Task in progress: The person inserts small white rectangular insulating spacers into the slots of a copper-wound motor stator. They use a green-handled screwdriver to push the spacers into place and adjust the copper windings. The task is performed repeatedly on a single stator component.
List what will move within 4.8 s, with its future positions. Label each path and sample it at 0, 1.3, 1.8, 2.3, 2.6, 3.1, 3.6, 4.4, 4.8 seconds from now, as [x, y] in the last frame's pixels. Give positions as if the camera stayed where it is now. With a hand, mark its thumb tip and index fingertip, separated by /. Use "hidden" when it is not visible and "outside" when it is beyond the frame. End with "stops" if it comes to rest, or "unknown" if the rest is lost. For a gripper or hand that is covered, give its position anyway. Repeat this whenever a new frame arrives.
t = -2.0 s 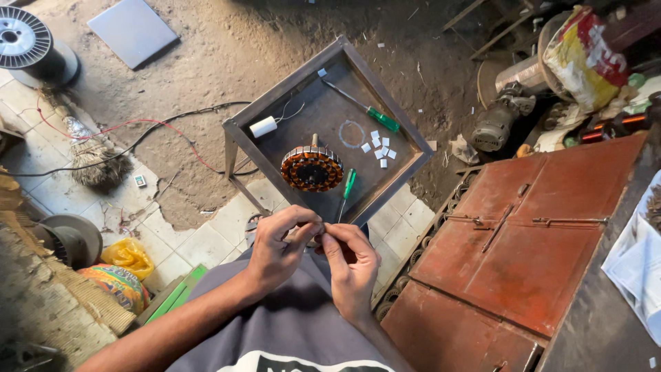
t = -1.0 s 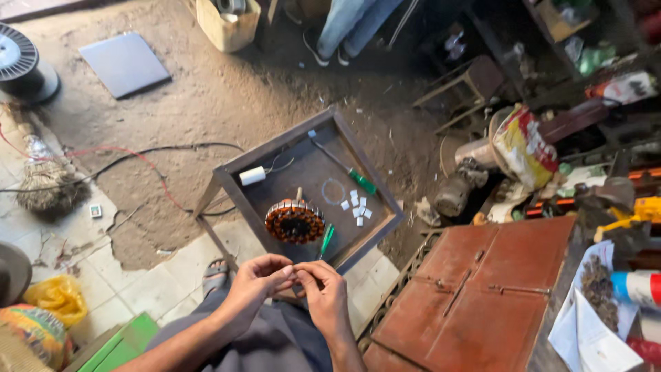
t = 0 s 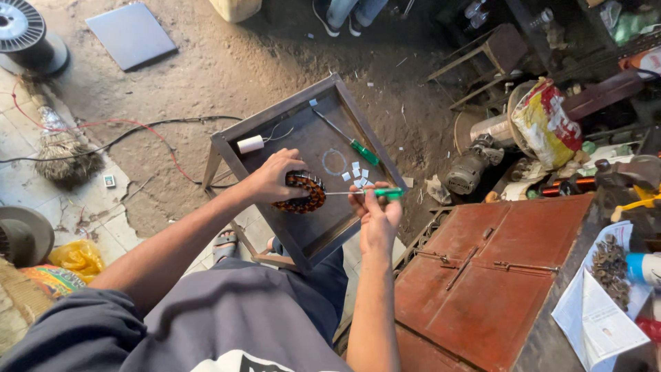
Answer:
copper-wound motor stator: [302, 192] [301, 192] [300, 196] [303, 192] [301, 195] [294, 201] [299, 195] [300, 180] [302, 174]
short green-handled screwdriver: [378, 192] [351, 181] [363, 170] [360, 180] [360, 192] [323, 168] [337, 193] stops
left hand: [307, 198]/[310, 173] [309, 198]/[318, 180] [311, 199]/[317, 182] [311, 198]/[317, 180] [312, 200]/[316, 178] [293, 143]/[312, 140] [302, 200]/[299, 181] [300, 189]/[302, 167] [302, 185]/[300, 160]
right hand: [370, 191]/[377, 185] [340, 180]/[347, 172] [351, 169]/[360, 159] [343, 178]/[354, 169] [349, 189]/[362, 182] [311, 165]/[313, 156] [320, 168]/[326, 161] [315, 145]/[313, 143] [312, 142]/[314, 135]

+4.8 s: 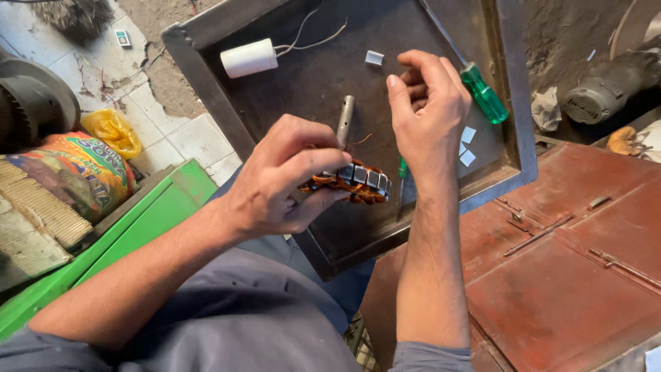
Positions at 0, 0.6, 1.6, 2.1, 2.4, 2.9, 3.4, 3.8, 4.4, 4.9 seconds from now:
copper-wound motor stator: [346, 180] [344, 169] [350, 165] [359, 169] [358, 170] [359, 170] [358, 165] [358, 171] stops
small white insulating spacer: [374, 58] [420, 193] [384, 218] [403, 248] [394, 231] [407, 230] [413, 241] [397, 230] [410, 243] [416, 247]
left hand: [341, 195]/[346, 157] [336, 182]/[348, 182] [351, 181]/[359, 169] [358, 183]/[364, 175] [357, 185]/[365, 178] [355, 184]/[364, 179] [357, 176]/[365, 174] [363, 181]/[357, 185] [356, 182]/[358, 183] [354, 181]/[354, 186]
right hand: [386, 79]/[393, 64] [413, 177]/[421, 174] [375, 192]/[378, 185] [397, 211]/[413, 211] [399, 199]/[404, 207] [399, 217]/[412, 202] [417, 247]/[420, 226] [385, 210]/[394, 194] [407, 234]/[410, 212] [412, 239]/[411, 219]

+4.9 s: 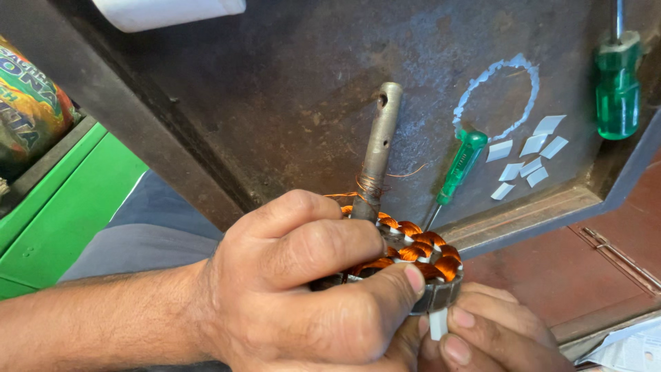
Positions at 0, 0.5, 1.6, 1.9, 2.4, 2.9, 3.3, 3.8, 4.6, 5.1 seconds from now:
copper-wound motor stator: [386, 263] [390, 264] [382, 271] [382, 273] [383, 277] [355, 291] [359, 294] [341, 254] [333, 273] [333, 274]
small white insulating spacer: [438, 323] [445, 321] [447, 338] [450, 344] [444, 343] hidden hidden hidden hidden hidden
small white insulating spacer: [530, 167] [530, 167] [530, 167] [530, 167] [530, 167] [530, 167] [530, 167] [530, 167] [517, 271] outside
left hand: [379, 303]/[378, 318] [385, 285]/[390, 283] [370, 290]/[374, 294] [361, 279]/[368, 292] [370, 276]/[383, 287] [375, 302]/[373, 314] [382, 319]/[388, 326] [350, 362]/outside outside outside
right hand: [446, 347]/[450, 317] [453, 334]/[438, 325] [438, 362]/[480, 347] [468, 357]/[472, 324] [454, 360]/[466, 342] [492, 357]/[462, 324] [551, 324]/[425, 300] [494, 258]/[498, 244] [523, 291]/[537, 296] outside

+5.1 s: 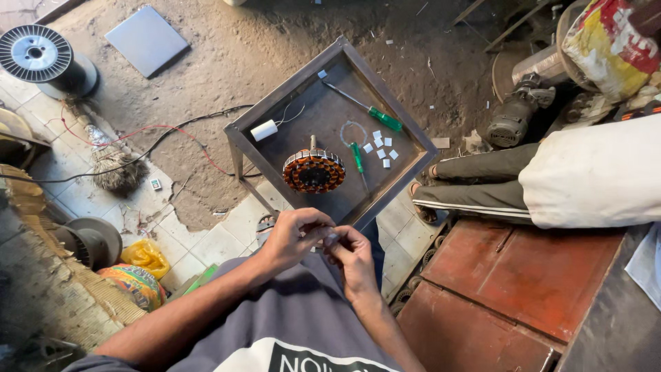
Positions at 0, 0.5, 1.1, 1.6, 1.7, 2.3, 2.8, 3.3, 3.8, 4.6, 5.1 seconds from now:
short green-handled screwdriver: [359, 163] [359, 163] [359, 163] [359, 163] [359, 163] [359, 163] [365, 165] [385, 142] [388, 140] [375, 150] [375, 132]
small white insulating spacer: [326, 240] [323, 239] [318, 237] [306, 231] [304, 230] [292, 223] hidden hidden hidden hidden hidden
left hand: [329, 232]/[330, 227] [322, 247]/[326, 240] [316, 232]/[318, 225] [321, 229]/[324, 219] [323, 231]/[326, 219] [292, 215]/[302, 215] [266, 159]/[277, 150] [326, 181]/[325, 157] stops
right hand: [330, 236]/[331, 233] [330, 244]/[326, 238] [326, 236]/[319, 228] [333, 226]/[330, 221] [333, 226]/[331, 221] [325, 209]/[325, 208] [354, 162]/[358, 155] [377, 138]/[386, 128] [381, 135]/[390, 128] [360, 144]/[372, 139] [365, 131]/[376, 120]

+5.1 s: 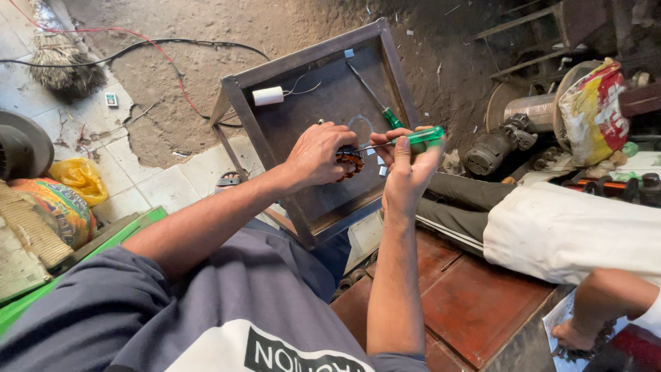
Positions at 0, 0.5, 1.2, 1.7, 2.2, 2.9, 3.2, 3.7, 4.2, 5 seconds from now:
copper-wound motor stator: [340, 162] [341, 162] [337, 165] [338, 171] [338, 171] [336, 170] [339, 166] [337, 158] [336, 151] [335, 149]
short green-handled screwdriver: [411, 139] [413, 136] [417, 172] [350, 175] stops
small white insulating spacer: hidden hidden hidden [337, 135] [345, 148] [356, 166] [352, 161] [350, 158] [346, 149] [346, 150]
left hand: [347, 170]/[351, 150] [347, 169]/[350, 151] [348, 172]/[353, 144] [333, 101]/[354, 103] [335, 98]/[354, 103] [339, 169]/[339, 146] [338, 167]/[342, 155] [331, 163]/[340, 151] [335, 160]/[339, 147] [336, 156]/[335, 148]
right hand: [406, 138]/[420, 130] [402, 133]/[415, 125] [410, 168]/[421, 164] [373, 169]/[382, 157] [348, 137]/[350, 128] [360, 167]/[362, 164] [356, 161]/[359, 159] [359, 159]/[357, 155] [352, 150]/[353, 147] [349, 150]/[353, 142]

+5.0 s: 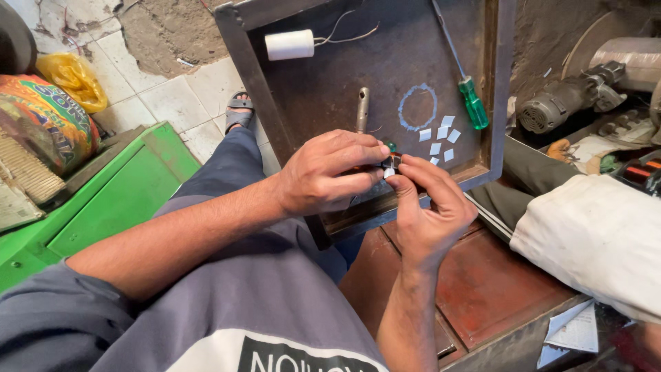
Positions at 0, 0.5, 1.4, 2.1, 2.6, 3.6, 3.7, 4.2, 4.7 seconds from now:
copper-wound motor stator: [374, 168] [377, 166] [355, 189] [363, 181] [363, 181] [363, 181] [363, 181] [363, 181] [371, 190]
short green-handled screwdriver: [386, 151] [386, 151] [386, 151] [386, 151] [386, 151] [386, 151] [386, 151] [384, 160] [460, 201]
small white insulating spacer: [448, 155] [448, 155] [443, 164] [336, 247] [344, 257] hidden hidden [287, 133] hidden
left hand: [374, 184]/[374, 173] [379, 177]/[376, 168] [341, 227]/[347, 171] [338, 293]/[340, 286] [345, 298]/[352, 302] [340, 284]/[356, 274] [335, 259]/[348, 249] [290, 146]/[303, 130] [356, 202]/[372, 167]
right hand: [394, 172]/[403, 164] [395, 161]/[406, 158] [451, 175]/[456, 175] [348, 279]/[347, 271] [353, 302]/[353, 291] [367, 265]/[363, 262] [355, 258]/[353, 256] [377, 193]/[403, 183] [471, 233]/[486, 221]

